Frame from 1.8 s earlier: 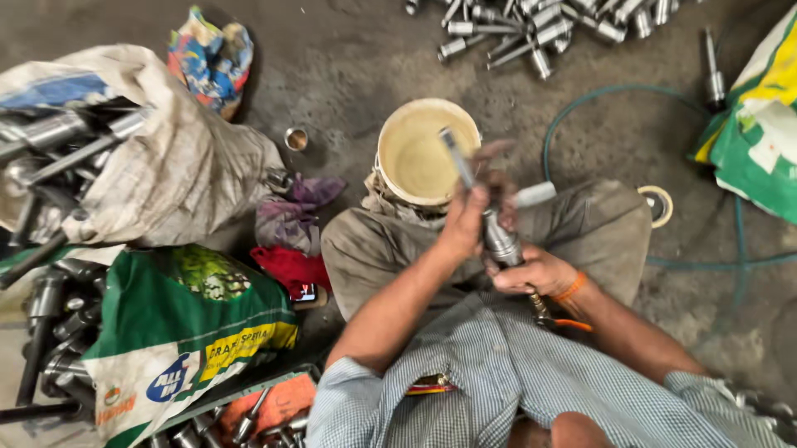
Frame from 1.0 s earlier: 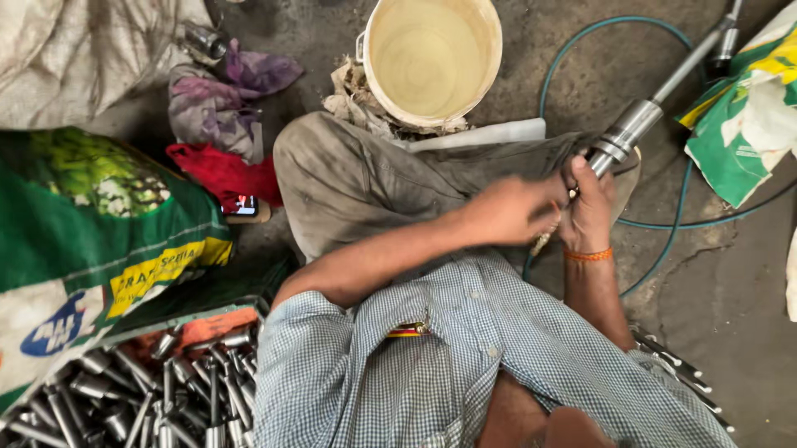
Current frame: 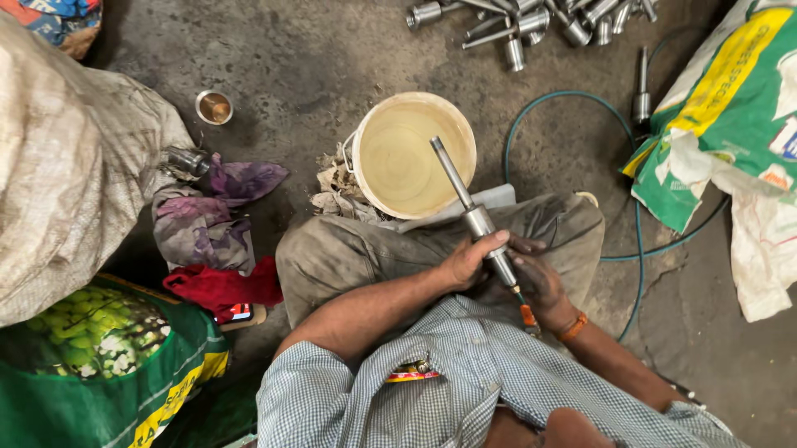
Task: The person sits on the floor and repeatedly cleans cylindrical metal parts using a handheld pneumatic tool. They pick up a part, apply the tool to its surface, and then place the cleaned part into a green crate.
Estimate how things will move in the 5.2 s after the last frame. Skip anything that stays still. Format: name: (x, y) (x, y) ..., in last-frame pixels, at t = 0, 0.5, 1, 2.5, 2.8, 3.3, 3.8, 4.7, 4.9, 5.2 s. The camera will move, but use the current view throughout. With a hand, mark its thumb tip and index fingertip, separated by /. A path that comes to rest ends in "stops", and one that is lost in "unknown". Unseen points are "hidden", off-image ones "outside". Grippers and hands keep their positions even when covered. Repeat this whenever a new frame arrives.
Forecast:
pneumatic tool with orange valve and hose: (512, 284) (505, 272) (503, 269) (533, 223) (535, 207) (527, 192) (504, 182) (498, 182) (509, 215) (488, 254)
cylindrical metal part with shaft: (467, 202) (455, 195) (451, 193) (449, 170) (450, 166) (439, 157) (427, 155) (428, 153) (433, 163) (439, 171)
left hand: (502, 235)/(523, 250) (487, 219)/(508, 235) (481, 216)/(503, 232) (477, 199)/(509, 193) (482, 199)/(509, 193) (482, 198)/(500, 185) (479, 195)/(492, 184) (459, 190)/(492, 191) (439, 177)/(481, 189) (442, 171)/(465, 189)
right hand: (509, 283)/(513, 257) (496, 309)/(499, 247) (499, 310)/(496, 245) (570, 228)/(519, 203) (580, 204)/(506, 205) (574, 185)/(502, 189) (538, 176)/(495, 168) (528, 182)/(489, 171) (543, 230)/(501, 199) (494, 282)/(505, 255)

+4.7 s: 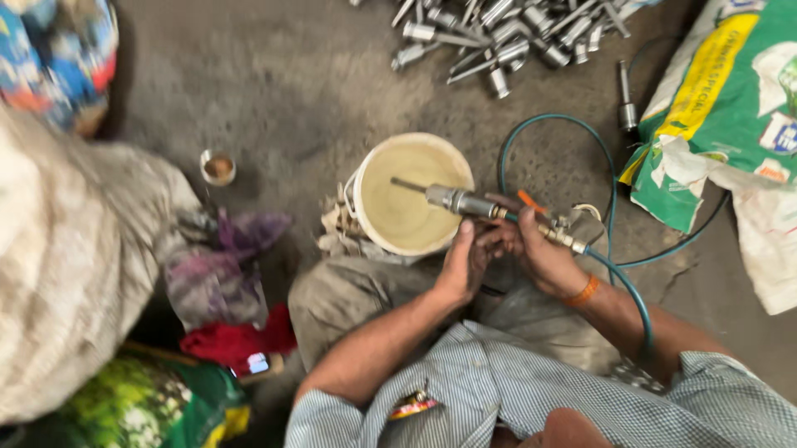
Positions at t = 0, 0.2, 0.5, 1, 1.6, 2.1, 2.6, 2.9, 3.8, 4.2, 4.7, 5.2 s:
pneumatic tool with orange valve and hose: (501, 213) (515, 244) (499, 283) (554, 340) (508, 309) (542, 327) (533, 329) (526, 331) (528, 318) (516, 298) (516, 296) (541, 277)
cylindrical metal part with shaft: (428, 192) (435, 201) (441, 208) (510, 249) (492, 239) (522, 256) (496, 273) (476, 275) (541, 259) (532, 163) hidden hidden
left hand: (463, 225)/(495, 221) (442, 213)/(484, 220) (445, 209)/(469, 223) (553, 298)/(553, 290) (538, 255)/(522, 250) (536, 293)/(531, 262) (494, 258)/(489, 229) (464, 226)/(448, 235) (549, 220)/(525, 214) (549, 145)/(538, 138) outside outside
right hand: (530, 212)/(490, 202) (551, 257)/(505, 228) (508, 310)/(516, 282) (556, 333)/(522, 309) (483, 305)/(485, 296) (529, 331)/(508, 319) (508, 337)/(498, 295) (503, 341)/(491, 297) (507, 325)/(495, 295) (502, 306)/(492, 286) (501, 304)/(496, 290) (527, 281)/(532, 284)

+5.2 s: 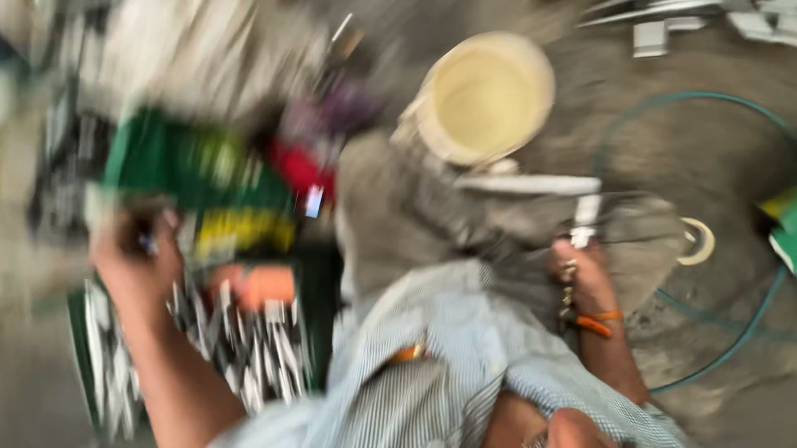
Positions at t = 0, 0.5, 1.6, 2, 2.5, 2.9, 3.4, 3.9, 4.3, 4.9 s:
pneumatic tool with orange valve and hose: (577, 246) (592, 247) (541, 268) (533, 275) (530, 291) (531, 293) (532, 293) (543, 292) (600, 256) (612, 248)
cylindrical metal part with shaft: hidden hidden (318, 261) (460, 199) (473, 226) (476, 228) (479, 228) (495, 221) (662, 178) (715, 179)
left hand: (171, 216)/(173, 216) (236, 302)/(223, 292) (269, 262)/(257, 247) (435, 164)/(429, 166) (453, 204)/(465, 171) (441, 195)/(449, 187) (452, 196)/(458, 184) (474, 177)/(477, 167) (551, 341)/(574, 321) (590, 271)/(579, 254)
right hand: (559, 243)/(564, 250) (583, 233)/(581, 233) (513, 259)/(520, 243) (506, 270)/(522, 239) (498, 293)/(493, 273) (497, 290)/(499, 271) (496, 288)/(500, 269) (509, 288)/(507, 254) (595, 241)/(594, 233) (619, 222)/(618, 234)

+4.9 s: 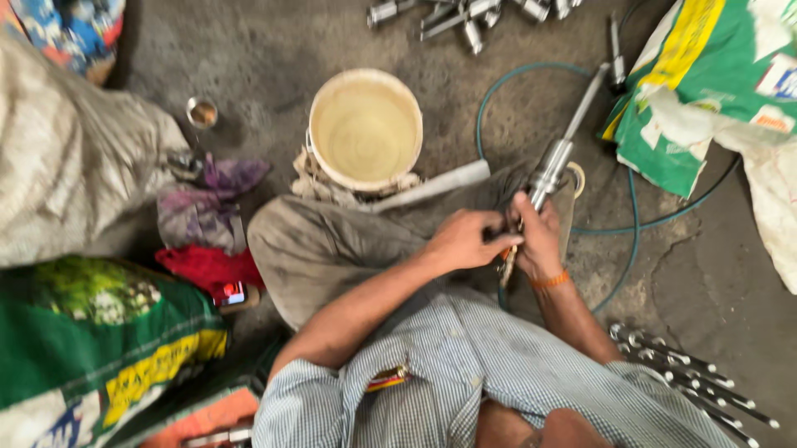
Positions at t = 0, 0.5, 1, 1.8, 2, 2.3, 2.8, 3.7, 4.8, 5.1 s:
pneumatic tool with orange valve and hose: (526, 218) (485, 251) (462, 240) (456, 227) (454, 225) (450, 220) (455, 195) (456, 151) (427, 139) (428, 141)
cylindrical metal part with shaft: (569, 134) (451, 169) (414, 169) (399, 167) (398, 166) (393, 162) (386, 150) (378, 136) (360, 127) (362, 128)
left hand: (520, 245)/(503, 234) (469, 211)/(489, 209) (442, 189)/(454, 204) (430, 178)/(449, 192) (427, 178)/(446, 191) (423, 174)/(444, 187) (416, 163)/(444, 168) (413, 153)/(425, 144) (408, 147)/(413, 140) (411, 151)/(414, 142)
right hand: (520, 195)/(524, 204) (469, 239)/(470, 227) (462, 263)/(472, 223) (455, 263)/(450, 207) (454, 263)/(448, 206) (447, 257)/(442, 200) (457, 211)/(451, 173) (498, 144)/(446, 166) (444, 127)/(427, 137) (443, 127)/(426, 137)

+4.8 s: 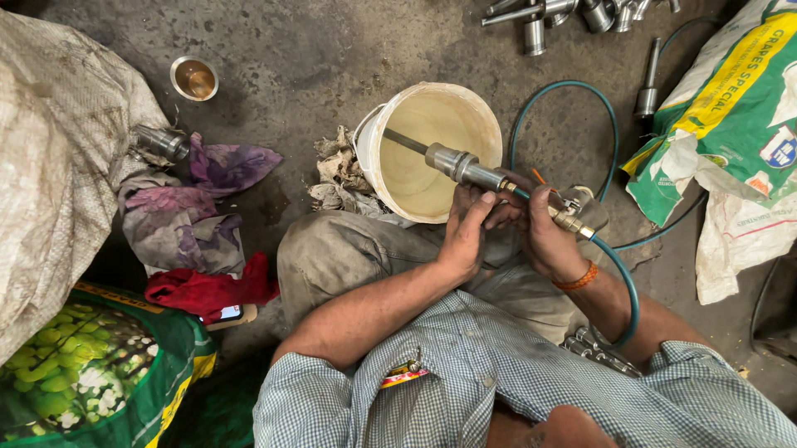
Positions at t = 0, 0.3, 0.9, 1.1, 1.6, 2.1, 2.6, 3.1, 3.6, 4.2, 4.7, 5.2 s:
pneumatic tool with orange valve and hose: (509, 187) (509, 187) (508, 255) (496, 258) (550, 327) (535, 294) (520, 283) (510, 294) (517, 304) (516, 292) (506, 268) (512, 264)
cylindrical metal part with shaft: (427, 151) (428, 151) (450, 168) (459, 169) (588, 272) (524, 229) (513, 221) (495, 241) (497, 252) (567, 239) (349, 28) hidden
left hand: (489, 195)/(488, 180) (487, 196)/(486, 180) (461, 181)/(486, 196) (467, 183)/(488, 199) (621, 356)/(622, 319) (553, 240)/(537, 238) (528, 261)/(521, 235) (497, 227)/(501, 198) (505, 237)/(498, 217) (586, 198)/(572, 187) outside outside
right hand: (545, 188)/(499, 175) (543, 189)/(498, 174) (508, 291)/(532, 253) (525, 290)/(549, 277) (560, 328)/(521, 324) (510, 292)/(520, 269) (498, 285)/(494, 268) (484, 295)/(483, 261) (490, 307)/(485, 269) (496, 296)/(493, 263) (490, 266)/(490, 255) (496, 262)/(494, 250)

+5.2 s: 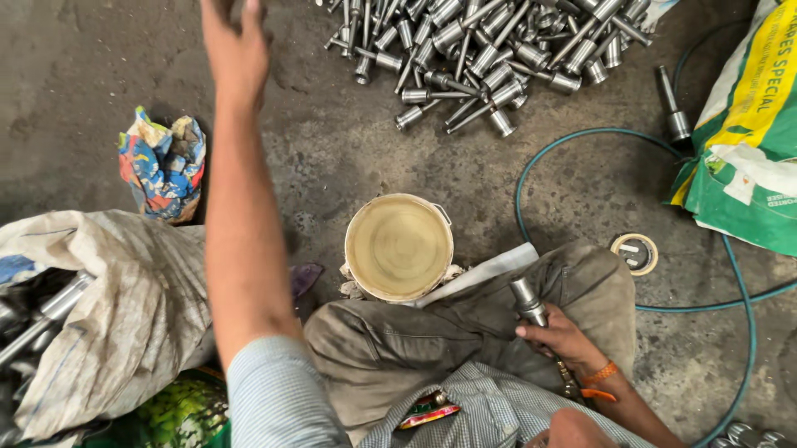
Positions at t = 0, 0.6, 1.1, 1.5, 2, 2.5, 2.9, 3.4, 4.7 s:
pneumatic tool with orange valve and hose: (543, 332) (562, 315) (563, 321) (562, 342) (540, 354) (521, 392) (531, 415) (538, 420) (578, 336)
cylindrical metal part with shaft: hidden hidden hidden hidden outside (412, 365) (438, 397) (444, 400) (606, 244)
left hand: (249, 6)/outside outside outside outside outside (394, 363)/(381, 355) (423, 407)/(415, 370) (404, 405)/(394, 394) (575, 379)/(565, 362)
right hand: (519, 332)/(522, 319) (542, 311)/(561, 321) (541, 311)/(555, 314) (538, 332)/(547, 327) (512, 355)/(527, 352) (497, 399)/(496, 364) (499, 438)/(490, 409) (500, 434)/(486, 400) (562, 314)/(564, 308)

